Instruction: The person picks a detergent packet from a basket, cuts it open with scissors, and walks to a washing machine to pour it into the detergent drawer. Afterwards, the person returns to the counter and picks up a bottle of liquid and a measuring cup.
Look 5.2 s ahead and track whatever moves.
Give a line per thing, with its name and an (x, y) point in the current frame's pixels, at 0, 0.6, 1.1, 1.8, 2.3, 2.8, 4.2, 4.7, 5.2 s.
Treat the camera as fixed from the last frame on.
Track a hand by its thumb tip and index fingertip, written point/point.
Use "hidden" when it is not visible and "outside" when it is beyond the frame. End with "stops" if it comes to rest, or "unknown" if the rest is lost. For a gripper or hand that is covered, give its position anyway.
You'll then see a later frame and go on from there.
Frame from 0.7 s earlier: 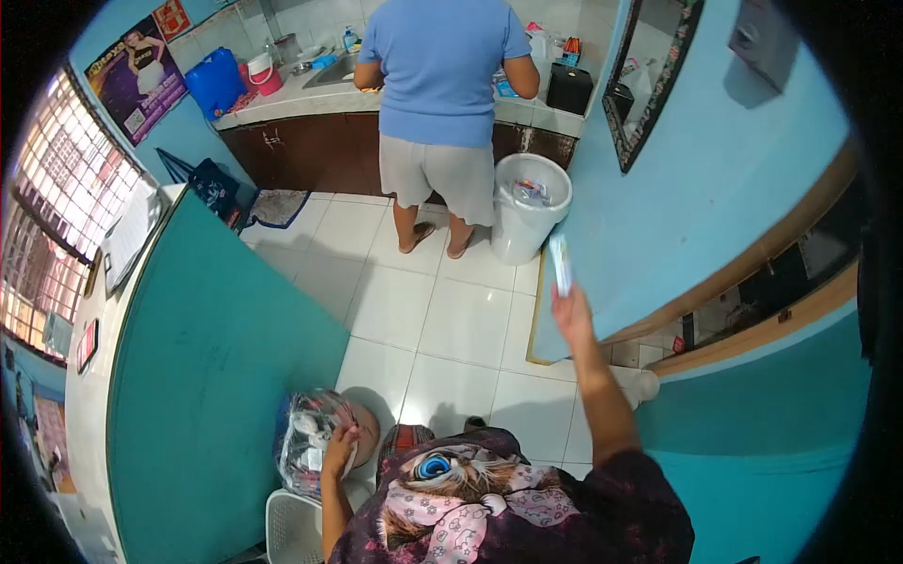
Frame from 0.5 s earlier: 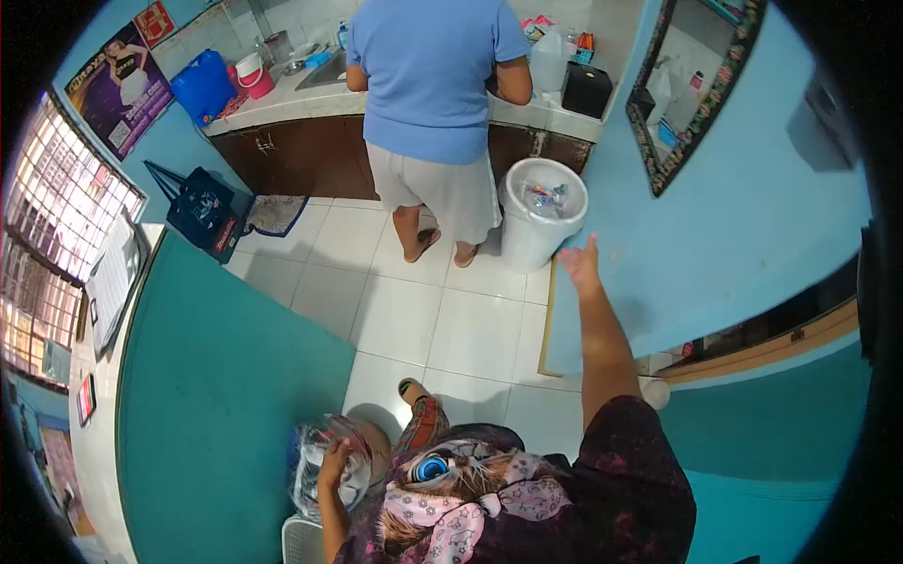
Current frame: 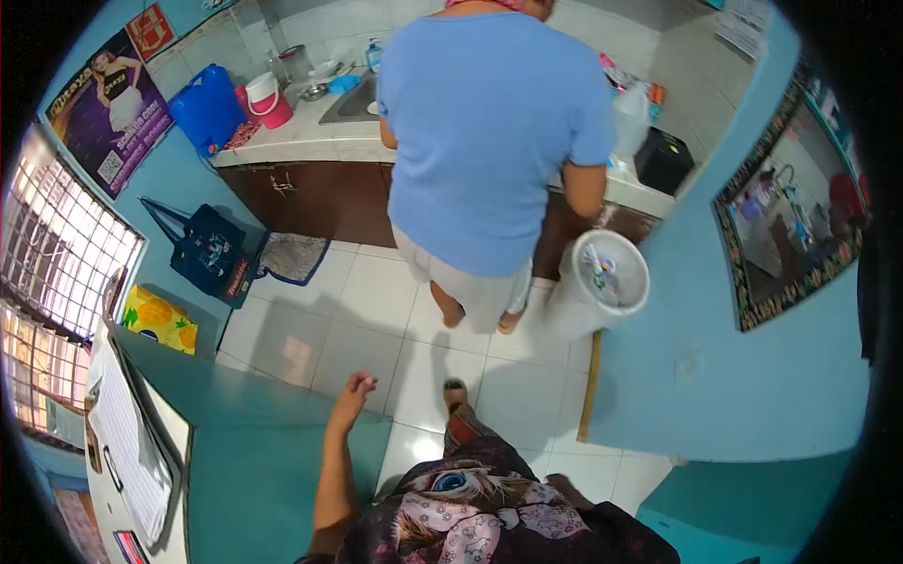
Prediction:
small blue measuring cup: hidden hidden (531, 117) (531, 117) (531, 117) (531, 117) (531, 117) (531, 117) (509, 100)
left hand: (369, 382)/(370, 380) (289, 278)/(289, 280) (269, 195)/(271, 196) (390, 129)/(395, 125) (414, 129)/(425, 121) (412, 128)/(425, 120) (518, 119)/(521, 125) (533, 122)/(535, 132) (496, 105)/(498, 109)
right hand: (557, 448)/(555, 447) (491, 350)/(491, 358) (432, 309)/(431, 312) (438, 273)/(436, 274) (421, 173)/(422, 175) outside (493, 94)/(508, 88) (538, 101)/(570, 102) (545, 100)/(569, 107)

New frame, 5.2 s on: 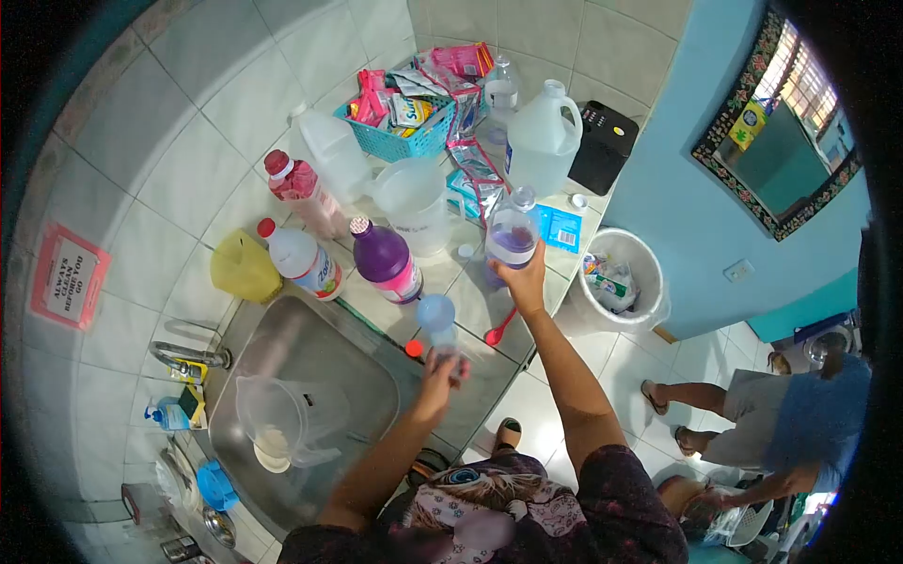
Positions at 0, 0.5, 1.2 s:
clear bottle of lavender liquid: (512, 234) (638, 369) (712, 554)
small blue measuring cup: (436, 316) (440, 396) (713, 473)
left hand: (455, 355)/(457, 352) (440, 446)/(445, 441) (689, 494)/(691, 490)
right hand: (491, 263)/(525, 231) (602, 398)/(652, 369) (699, 561)/(718, 561)

